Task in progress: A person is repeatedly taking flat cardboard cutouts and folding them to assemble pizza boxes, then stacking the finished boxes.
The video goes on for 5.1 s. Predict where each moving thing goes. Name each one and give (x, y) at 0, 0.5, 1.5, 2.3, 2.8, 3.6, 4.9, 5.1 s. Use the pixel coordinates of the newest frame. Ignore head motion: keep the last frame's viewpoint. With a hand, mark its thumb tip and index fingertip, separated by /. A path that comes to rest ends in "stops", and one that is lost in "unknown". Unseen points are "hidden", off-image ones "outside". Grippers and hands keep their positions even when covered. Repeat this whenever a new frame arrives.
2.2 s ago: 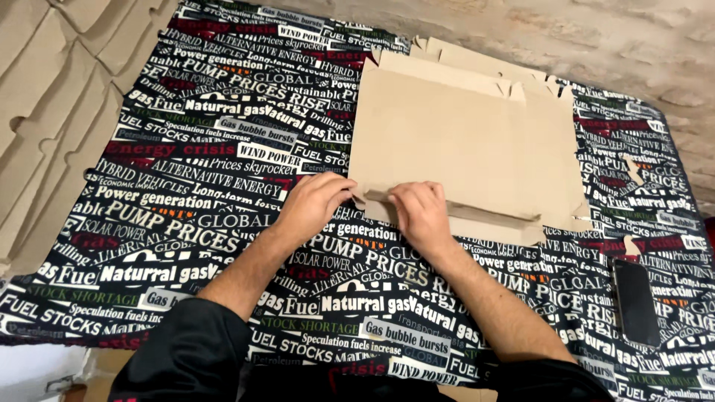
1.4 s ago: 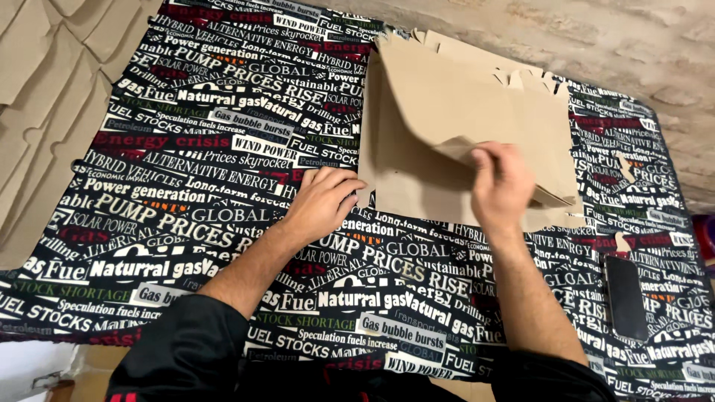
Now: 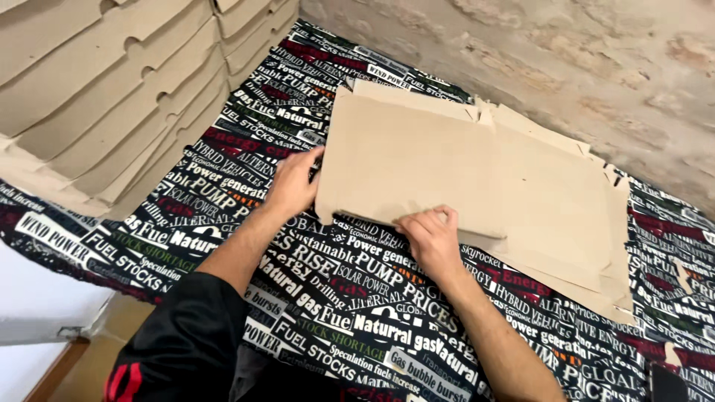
brown cardboard pizza box cutout: (411, 159) (377, 125) (383, 129) (388, 130) (388, 129) (368, 132) (351, 119) (352, 118)
left hand: (323, 177)/(327, 148) (298, 191)/(299, 174) (296, 186)/(296, 181) (315, 173)/(310, 162) (318, 173)/(309, 155) (298, 161)/(300, 159) (257, 174)/(261, 162) (256, 171)/(258, 165)
right hand: (396, 224)/(398, 223) (375, 180)/(379, 180) (369, 192)/(367, 178) (355, 202)/(375, 170) (359, 205)/(362, 179) (377, 190)/(377, 190) (362, 188)/(370, 177) (350, 198)/(358, 188)

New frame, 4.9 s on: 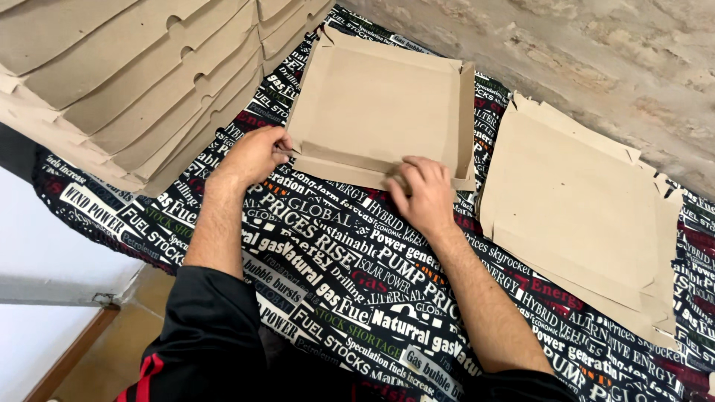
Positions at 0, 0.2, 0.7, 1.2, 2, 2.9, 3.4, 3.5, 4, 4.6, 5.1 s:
brown cardboard pizza box cutout: (382, 109) (383, 108) (391, 110) (398, 109) (386, 113) (398, 109) (398, 106) (400, 106) (402, 107) (407, 104) (412, 105)
left hand: (284, 161)/(289, 149) (283, 158)/(285, 152) (299, 160)/(299, 153) (319, 163)/(319, 158) (341, 157)/(341, 155) (310, 136)/(317, 131) (297, 138)/(299, 135) (306, 136)/(309, 133) (300, 139)/(314, 131) (316, 139)/(318, 135) (328, 146)/(325, 145)
right hand: (389, 181)/(397, 171) (376, 191)/(384, 181) (406, 168)/(411, 172) (404, 171)/(409, 174) (440, 167)/(449, 153) (406, 177)/(409, 174) (404, 180)/(410, 164) (404, 180)/(410, 167) (408, 178)/(410, 172) (418, 173)/(421, 174) (420, 172)/(423, 174)

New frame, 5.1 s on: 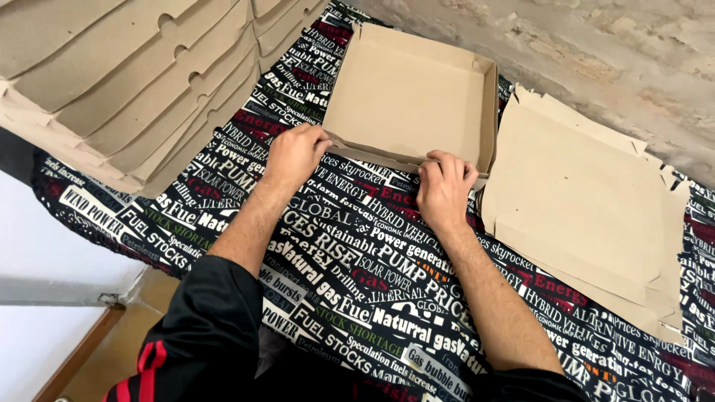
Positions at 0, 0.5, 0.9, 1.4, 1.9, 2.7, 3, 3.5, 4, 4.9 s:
brown cardboard pizza box cutout: (411, 99) (383, 105) (398, 90) (408, 88) (411, 88) (419, 95) (422, 94) (421, 96) (418, 95) (414, 78)
left hand: (327, 143)/(324, 142) (319, 139)/(323, 138) (383, 191)/(403, 171) (288, 123)/(294, 108) (325, 132)/(327, 135) (344, 147)/(345, 144) (341, 145)/(345, 142) (333, 138)/(338, 131) (328, 139)/(335, 133) (342, 141)/(339, 134)
right hand: (420, 168)/(423, 169) (441, 164)/(449, 154) (427, 161)/(445, 140) (452, 168)/(449, 156) (434, 165)/(438, 155) (436, 163)/(433, 160) (437, 163)/(433, 159) (407, 152)/(410, 146) (344, 135)/(337, 131) (382, 43)/(377, 37)

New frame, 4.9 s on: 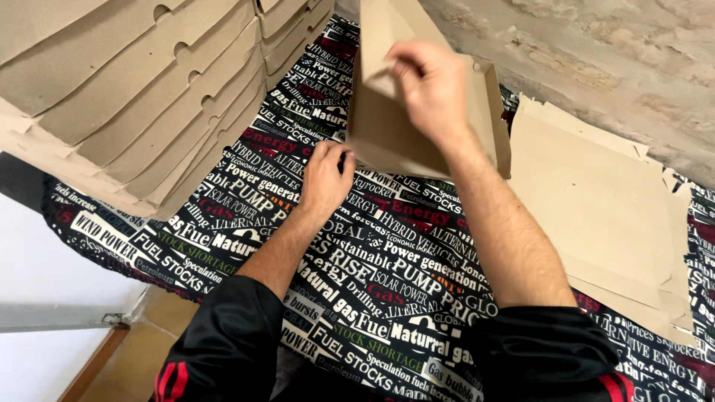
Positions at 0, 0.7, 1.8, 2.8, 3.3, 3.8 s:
brown cardboard pizza box cutout: (425, 95) (471, 108) (434, 105) (460, 95) outside outside
left hand: (352, 156)/(349, 150) (399, 189)/(383, 146) (355, 143)/(350, 128) (348, 156)/(333, 125) outside outside
right hand: (394, 64)/(390, 57) (587, 118)/(589, 122) (505, 174)/(504, 158) (615, 164)/(604, 145) (441, 193)/(447, 176) (440, 193)/(444, 176)

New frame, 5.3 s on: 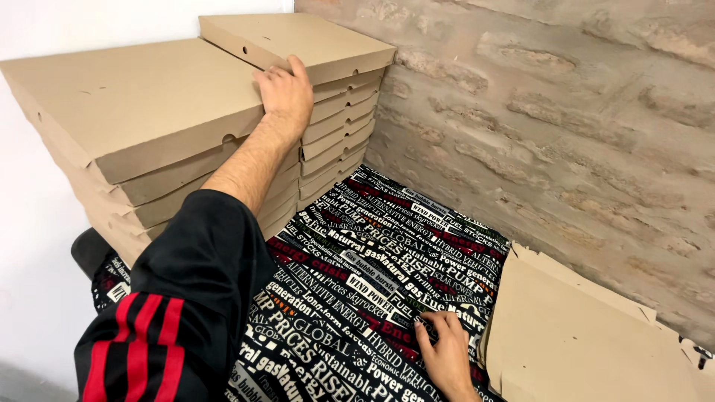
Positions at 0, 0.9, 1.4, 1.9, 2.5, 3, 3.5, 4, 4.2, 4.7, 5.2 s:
brown cardboard pizza box cutout: (297, 42) (285, 39) (293, 39) (310, 64) (310, 64) (310, 64) (310, 64) (310, 64) (310, 64) (310, 64) hidden
left hand: (306, 93)/(289, 57) (297, 88)/(282, 55) (325, 135)/(334, 92) (333, 144)/(337, 101) (334, 159)/(343, 129) (329, 194)/(340, 163) (313, 219)/(335, 201) (264, 172)/(258, 124) (267, 212)/(268, 167) (263, 237)/(277, 203) (275, 261)/(289, 248)
right hand: (418, 323)/(420, 315) (417, 325)/(417, 321) (420, 325)/(419, 320) (416, 328)/(417, 321) (416, 328)/(417, 321) (414, 326)/(416, 320) (411, 324)/(412, 317) (412, 329)/(413, 322) (412, 328)/(413, 321) (409, 326)/(411, 319) (424, 376)/(428, 354)

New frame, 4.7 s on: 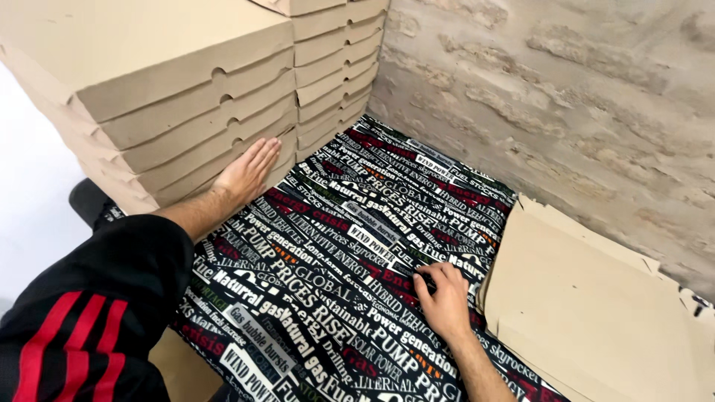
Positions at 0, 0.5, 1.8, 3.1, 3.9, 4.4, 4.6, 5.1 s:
left hand: (267, 191)/(280, 156) (281, 215)/(294, 202) (480, 300)/(490, 289) (474, 304)/(481, 294) (476, 296)/(478, 295) (474, 288)/(475, 289) (479, 293)/(479, 293) (473, 297)/(491, 298)
right hand: (416, 278)/(417, 272) (429, 324)/(433, 303) (541, 336)/(543, 334) (506, 335)/(521, 322) (511, 341)/(530, 324) stops

